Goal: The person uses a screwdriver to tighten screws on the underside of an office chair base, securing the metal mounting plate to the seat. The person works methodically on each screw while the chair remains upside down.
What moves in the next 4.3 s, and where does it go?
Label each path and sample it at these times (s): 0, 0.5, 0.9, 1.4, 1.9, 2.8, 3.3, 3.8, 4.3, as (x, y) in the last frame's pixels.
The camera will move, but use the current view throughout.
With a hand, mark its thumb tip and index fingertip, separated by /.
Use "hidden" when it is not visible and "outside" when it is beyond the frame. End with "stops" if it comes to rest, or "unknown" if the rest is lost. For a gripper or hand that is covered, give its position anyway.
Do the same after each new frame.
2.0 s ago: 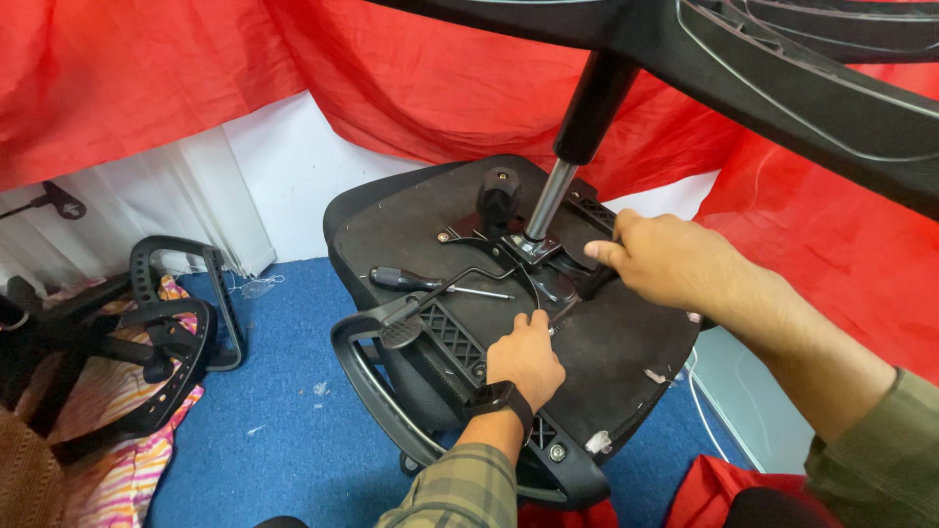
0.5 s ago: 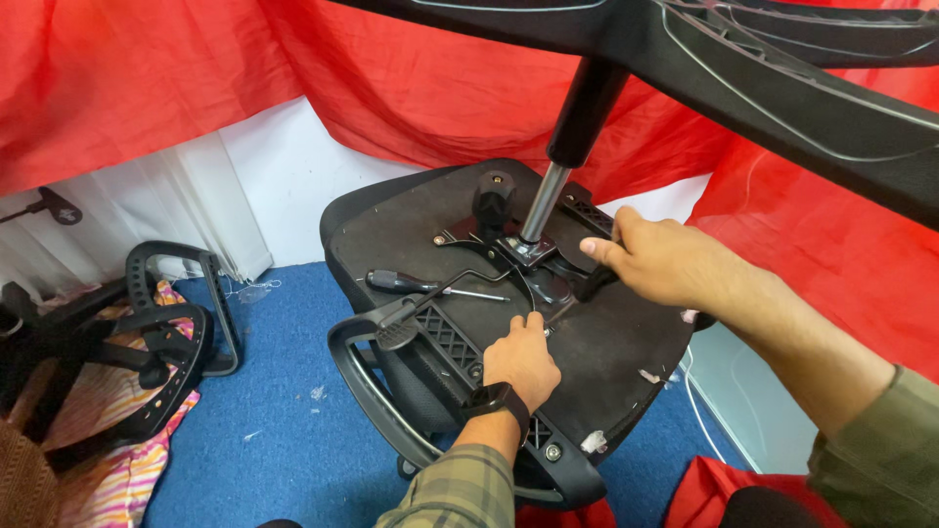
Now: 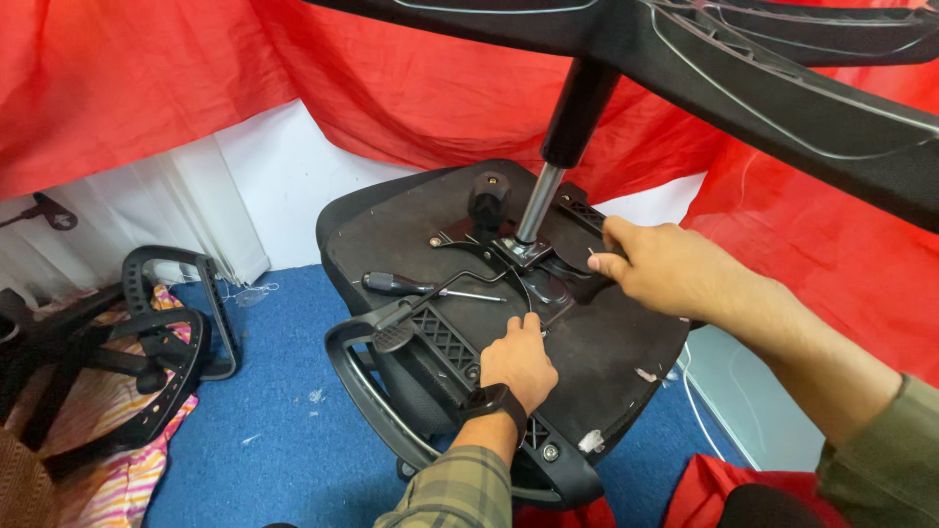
right hand: (607, 269)/(624, 256) (570, 282)/(560, 247) (576, 278)/(562, 230) (591, 260)/(622, 237) (586, 282)/(577, 241) (564, 267)/(583, 209) (580, 246)/(610, 236) (594, 258)/(619, 249) (579, 288)/(578, 261)

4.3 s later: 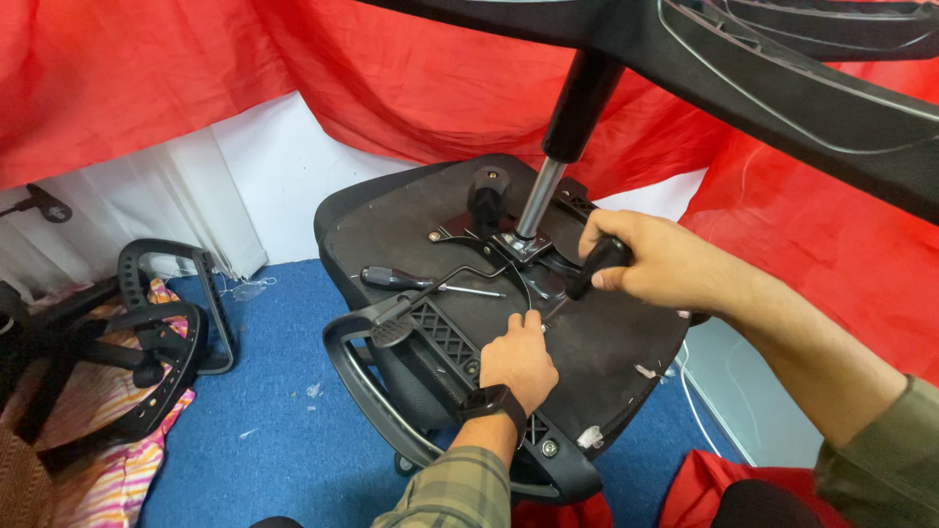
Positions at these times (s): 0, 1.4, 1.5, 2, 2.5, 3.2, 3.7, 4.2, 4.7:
right hand: (579, 283)/(578, 256) (577, 278)/(567, 247) (571, 245)/(595, 210) (600, 242)/(631, 235) (607, 258)/(625, 252) (575, 256)/(583, 200) (575, 248)/(599, 222) (593, 245)/(618, 234) (585, 255)/(599, 236)

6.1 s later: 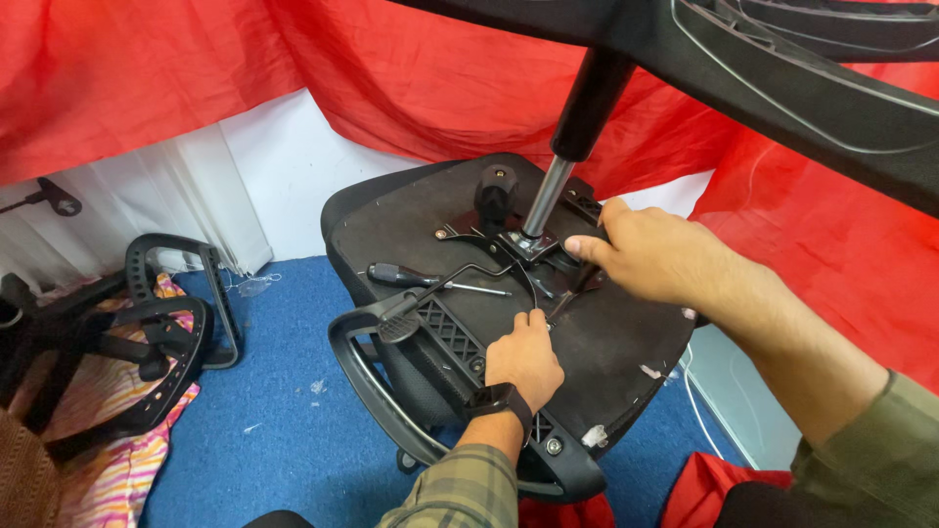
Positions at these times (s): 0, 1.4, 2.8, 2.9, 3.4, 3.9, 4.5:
right hand: (589, 249)/(622, 239) (589, 249)/(614, 242) (605, 249)/(622, 239) (611, 267)/(607, 249) (589, 265)/(576, 217) (584, 263)/(584, 215) (604, 256)/(620, 223)

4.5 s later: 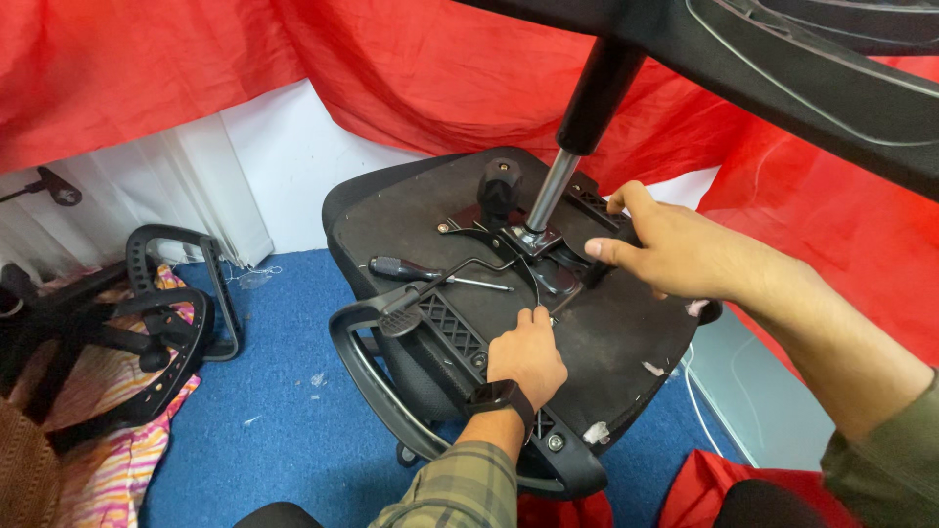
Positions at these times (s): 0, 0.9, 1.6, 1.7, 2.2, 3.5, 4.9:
right hand: (609, 253)/(626, 219) (611, 260)/(598, 239) (611, 248)/(619, 234) (600, 264)/(598, 245) (595, 257)/(587, 223) (601, 241)/(630, 230) (594, 268)/(576, 234)

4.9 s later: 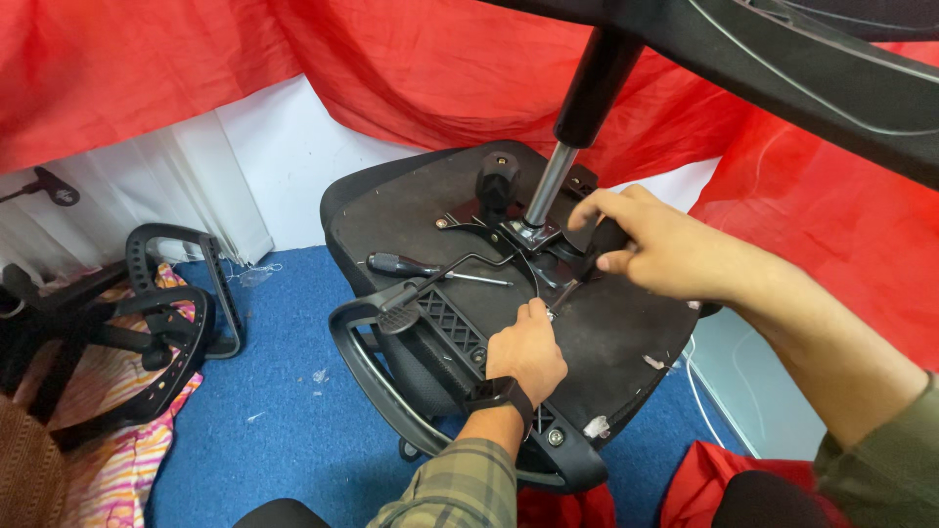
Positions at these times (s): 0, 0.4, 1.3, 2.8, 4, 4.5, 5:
right hand: (595, 264)/(577, 230) (597, 268)/(590, 249) (617, 247)/(620, 229) (628, 236)/(665, 227) (590, 255)/(595, 232) (580, 277)/(571, 237) (590, 247)/(620, 186)

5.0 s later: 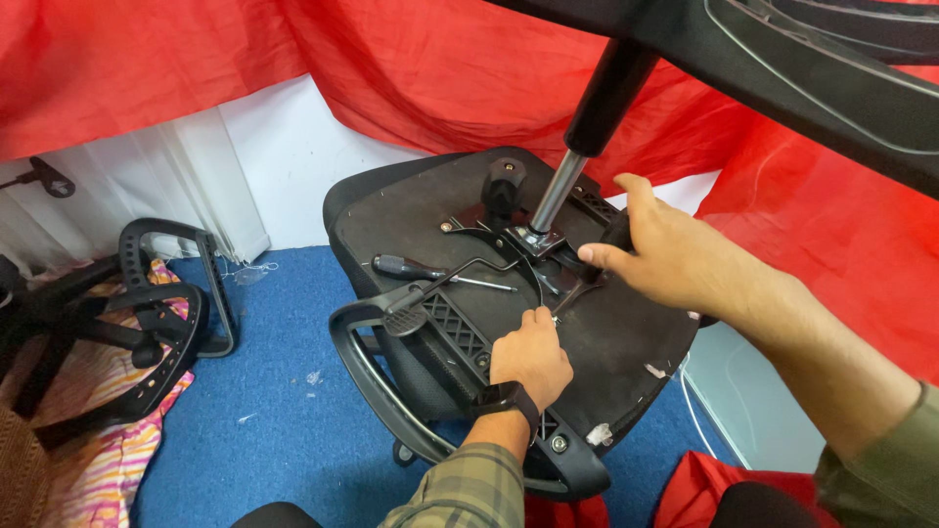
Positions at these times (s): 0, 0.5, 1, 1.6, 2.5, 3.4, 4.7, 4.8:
right hand: (592, 253)/(624, 194) (607, 252)/(631, 237) (594, 258)/(608, 238) (605, 246)/(647, 212) (605, 234)/(633, 244) (615, 238)/(630, 234) (600, 259)/(585, 242) (595, 247)/(594, 190)

